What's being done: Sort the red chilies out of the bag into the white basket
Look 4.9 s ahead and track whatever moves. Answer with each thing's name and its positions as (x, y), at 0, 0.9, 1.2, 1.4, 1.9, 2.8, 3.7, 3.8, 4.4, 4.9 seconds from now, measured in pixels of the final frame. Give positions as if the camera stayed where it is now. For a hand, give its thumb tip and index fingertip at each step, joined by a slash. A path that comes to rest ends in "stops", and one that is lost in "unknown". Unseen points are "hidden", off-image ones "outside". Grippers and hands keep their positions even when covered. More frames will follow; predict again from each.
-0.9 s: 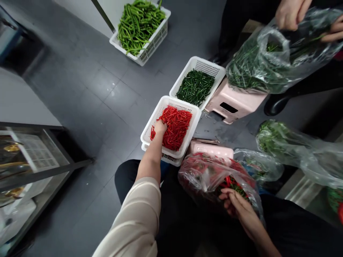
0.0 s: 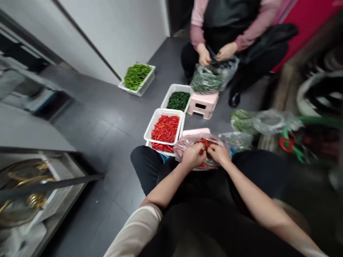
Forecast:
handful of red chilies: hidden hidden hidden hidden (197, 146) (201, 147) (205, 151) (204, 150) (202, 156) (200, 150)
left hand: (204, 153)/(204, 153) (212, 159)/(207, 161) unknown
right hand: (208, 149)/(211, 153) (210, 152)/(208, 151) (200, 146)/(198, 143) (201, 147)/(198, 143) (212, 147)/(212, 146) (204, 150)/(207, 152) (211, 144)/(214, 144) (214, 146)/(217, 146) (209, 155)/(211, 157) (207, 150)/(208, 151)

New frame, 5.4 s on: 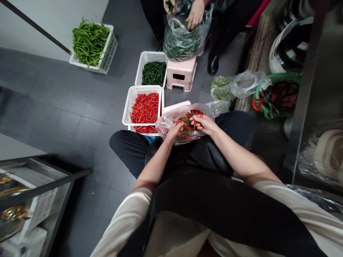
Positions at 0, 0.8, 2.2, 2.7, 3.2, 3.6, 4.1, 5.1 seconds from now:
handful of red chilies: (182, 125) (185, 126) hidden (186, 126) (187, 125) (182, 124) (181, 131) (151, 119)
right hand: (191, 117)/(191, 120) (188, 120)/(193, 122) (177, 119)/(179, 119) (189, 118)/(191, 119) (190, 121)/(191, 121) (186, 127)/(190, 130) (187, 125)/(186, 129) (189, 125)/(195, 131)

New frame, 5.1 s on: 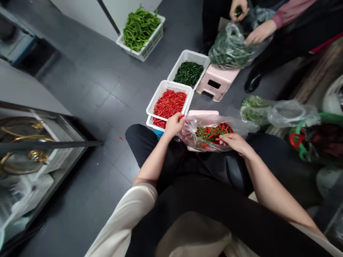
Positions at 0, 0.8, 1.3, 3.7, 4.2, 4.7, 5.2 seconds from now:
single red chili: (121, 138) (121, 138) (121, 138) (137, 110) (172, 115) hidden hidden
handful of red chilies: (181, 118) (164, 110) (152, 97) hidden hidden hidden hidden
left hand: (184, 118)/(184, 118) (165, 105)/(164, 108) (151, 103)/(151, 95) (137, 118)/(139, 113) (172, 115)/(176, 115) (199, 144)/(197, 142) (215, 134)/(215, 129)
right hand: (217, 136)/(220, 144) (165, 105)/(171, 111) (175, 99)/(177, 103) unknown

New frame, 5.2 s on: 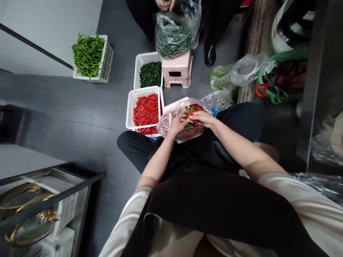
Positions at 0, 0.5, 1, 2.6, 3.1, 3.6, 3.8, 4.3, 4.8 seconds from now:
handful of red chilies: (185, 118) (184, 124) (189, 119) (179, 114) (137, 111) hidden hidden hidden hidden
left hand: (188, 120)/(187, 116) (186, 119)/(186, 119) (192, 122)/(191, 124) (183, 114)/(183, 114) (144, 111)/(141, 108) (181, 121)/(183, 115) (176, 116)/(174, 106) (178, 117)/(180, 112) (187, 118)/(188, 120)
right hand: (188, 118)/(190, 121) (189, 116)/(193, 116) (189, 118)/(196, 119) (185, 119)/(184, 119) (186, 121)/(190, 121) unknown

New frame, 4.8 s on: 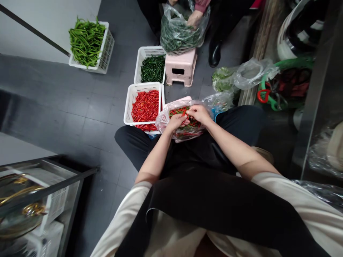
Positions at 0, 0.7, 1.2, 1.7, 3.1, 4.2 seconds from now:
handful of red chilies: (184, 114) (180, 115) (183, 118) (181, 120) hidden hidden
left hand: (188, 117)/(190, 120) (186, 118)/(185, 116) (188, 120)/(188, 121) (180, 112)/(186, 116) (140, 108)/(132, 105) (180, 119)/(178, 117)
right hand: (185, 112)/(188, 115) (190, 110)/(195, 112) (187, 113)/(191, 115) (187, 118)/(187, 118) (178, 123)/(179, 121) (189, 116)/(185, 116)

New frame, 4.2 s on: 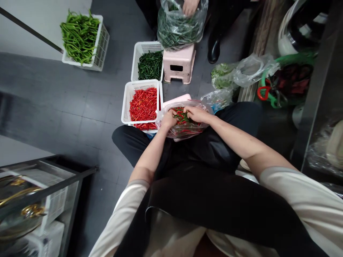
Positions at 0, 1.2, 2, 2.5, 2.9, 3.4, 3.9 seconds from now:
handful of red chilies: hidden (193, 117) (190, 115) (194, 118) (190, 114) (186, 115) (192, 117)
left hand: (179, 117)/(177, 115) (181, 122)/(178, 123) (180, 121)/(179, 124) (177, 111)/(177, 112) (177, 114)/(177, 115) (179, 114)/(179, 113) (178, 120)/(177, 118)
right hand: (188, 114)/(184, 114) (186, 114)/(191, 117) (183, 115)/(187, 120) (189, 113)/(191, 112) (184, 113)/(188, 117) (183, 118)/(183, 120) (184, 113)/(189, 116)

